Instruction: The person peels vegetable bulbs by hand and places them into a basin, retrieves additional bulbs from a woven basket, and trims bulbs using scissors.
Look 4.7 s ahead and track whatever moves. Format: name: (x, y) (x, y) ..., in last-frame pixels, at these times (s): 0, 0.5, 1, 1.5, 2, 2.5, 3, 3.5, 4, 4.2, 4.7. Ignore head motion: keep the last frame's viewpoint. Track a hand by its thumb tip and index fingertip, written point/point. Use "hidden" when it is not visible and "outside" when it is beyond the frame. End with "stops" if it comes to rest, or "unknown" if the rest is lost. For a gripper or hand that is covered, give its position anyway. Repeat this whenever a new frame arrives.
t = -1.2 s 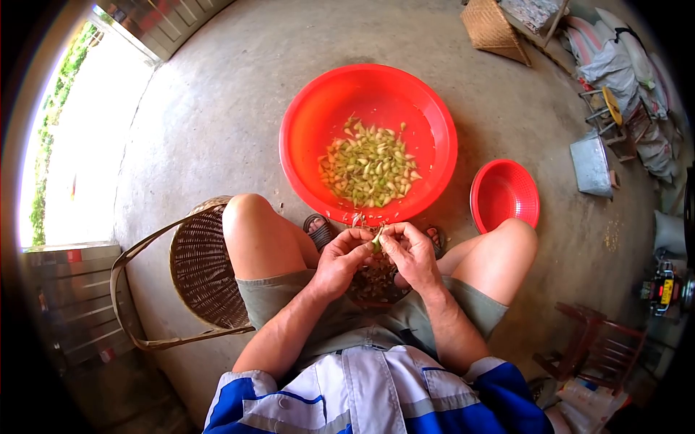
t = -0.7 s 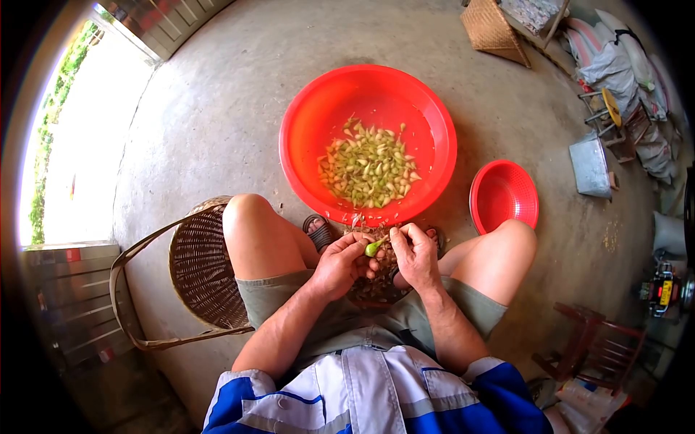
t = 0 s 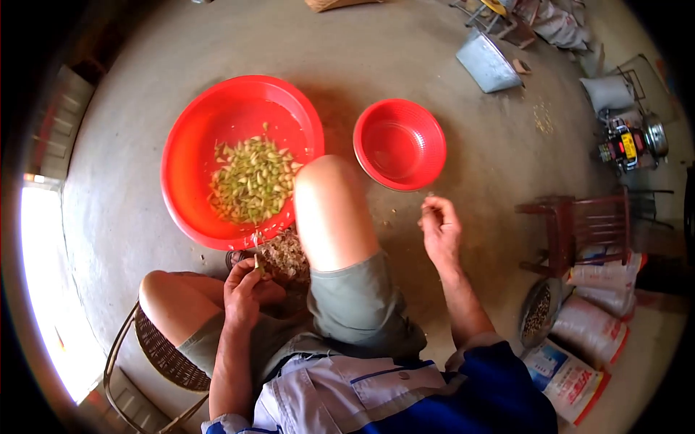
small green vegetable bulb: (258, 265) (258, 269) (256, 269) (256, 265) (208, 286) (245, 271) (248, 275) (239, 287) (255, 299) (257, 307) (230, 292)
blue-handled scissors: hidden (384, 294) (386, 294) (418, 254) (337, 294) (260, 276) (283, 270) (293, 288) (287, 307) (290, 310) (291, 286)
left hand: (256, 270)/(257, 263) (255, 271)/(255, 266) (255, 272)/(255, 267) (254, 271)/(255, 265) (208, 290)/(201, 279) (244, 274)/(246, 269) (249, 277)/(249, 272) (238, 285)/(243, 283) (253, 300)/(259, 300) (261, 308)/(264, 308) (223, 293)/(227, 289)
right hand: (424, 208)/(426, 202) (379, 299)/(382, 292) (380, 301)/(377, 297) (425, 258)/(417, 247) (383, 303)/(311, 273) (276, 288)/(254, 269) (289, 283)/(276, 268) (306, 307)/(290, 279) (302, 318)/(280, 296) (307, 317)/(288, 301) (297, 304)/(289, 279)

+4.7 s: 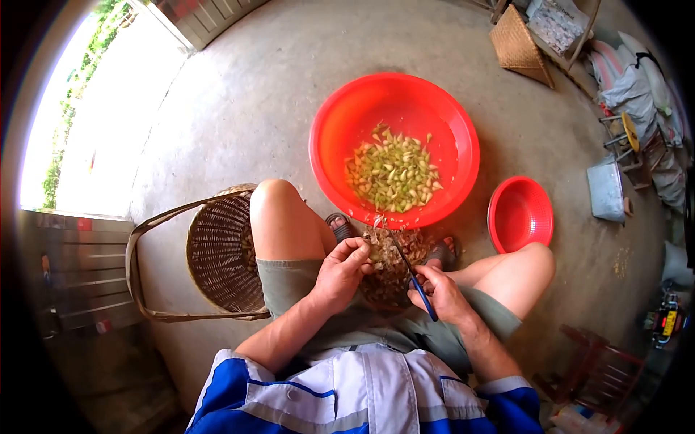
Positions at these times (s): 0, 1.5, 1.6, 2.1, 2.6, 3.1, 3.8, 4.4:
small green vegetable bulb: (368, 250) (372, 251) (370, 253) (365, 257) (384, 231) hidden hidden hidden
blue-handled scissors: (414, 278) (395, 277) (394, 278) (393, 282) (426, 260) (573, 280) hidden hidden
left hand: (361, 247)/(366, 246) (363, 252)/(366, 245) (361, 255)/(364, 248) (357, 258)/(360, 251) (379, 233)/(379, 224) (321, 198)/(323, 183) (229, 209)/(226, 202) (289, 250)/(290, 251)
right hand: (410, 294)/(415, 271) (402, 295)/(403, 266) (400, 298)/(400, 268) (397, 299)/(398, 273) (415, 273)/(420, 260) (566, 282)/(572, 270) (498, 218)/(493, 217) (546, 279)/(544, 275)

